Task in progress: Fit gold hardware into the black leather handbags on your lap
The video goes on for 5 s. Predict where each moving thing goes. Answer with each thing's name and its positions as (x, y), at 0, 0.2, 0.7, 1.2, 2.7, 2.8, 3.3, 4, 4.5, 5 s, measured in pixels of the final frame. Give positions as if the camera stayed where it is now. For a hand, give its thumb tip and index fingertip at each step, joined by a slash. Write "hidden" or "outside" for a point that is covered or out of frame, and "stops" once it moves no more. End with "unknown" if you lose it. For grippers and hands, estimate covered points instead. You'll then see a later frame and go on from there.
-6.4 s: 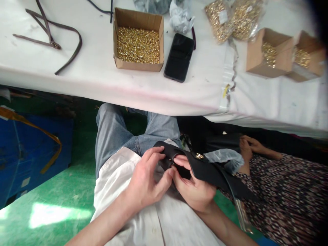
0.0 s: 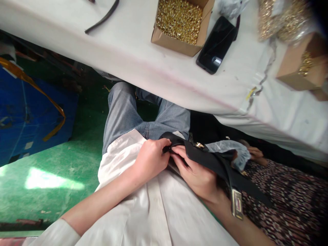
black leather handbag with gold clasp: (205, 161) (206, 158) (206, 156) (206, 153) (203, 160) (203, 161) (186, 155) (186, 154) (185, 156) (187, 157)
left hand: (164, 153)/(175, 146) (167, 155)/(178, 142) (172, 153)/(182, 143) (171, 150)/(177, 139) (164, 136)/(164, 137) (162, 136)/(161, 136) (152, 140)/(150, 138) (155, 143)/(149, 141) (150, 144)/(148, 142) (151, 143)/(150, 142)
right hand: (175, 156)/(172, 149) (177, 154)/(174, 148) (175, 151)/(176, 146) (178, 149)/(177, 146) (176, 139)/(173, 133) (174, 139)/(170, 133) (163, 139)/(160, 134) (160, 140)/(156, 135) (159, 143)/(157, 137) (158, 141)/(160, 136)

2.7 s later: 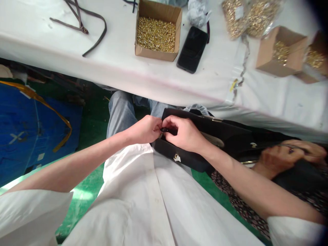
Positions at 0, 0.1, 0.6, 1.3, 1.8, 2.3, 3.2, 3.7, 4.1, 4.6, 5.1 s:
black leather handbag with gold clasp: (192, 149) (191, 149) (177, 146) (177, 146) (176, 147) (178, 148) (176, 148) (178, 143) (177, 145) stops
left hand: (156, 132)/(156, 132) (154, 132)/(153, 132) (146, 137)/(143, 135) (148, 139)/(143, 138) (145, 141)/(143, 139) (146, 140)/(145, 139) (144, 142)/(143, 141) (147, 139)/(145, 138) (148, 140)/(146, 139) stops
right hand: (167, 133)/(163, 128) (165, 134)/(161, 128) (156, 135)/(152, 130) (154, 137)/(149, 132) (153, 139)/(150, 134) (151, 138)/(153, 133) (151, 140)/(152, 135) (153, 137)/(153, 132) (157, 139)/(153, 133) stops

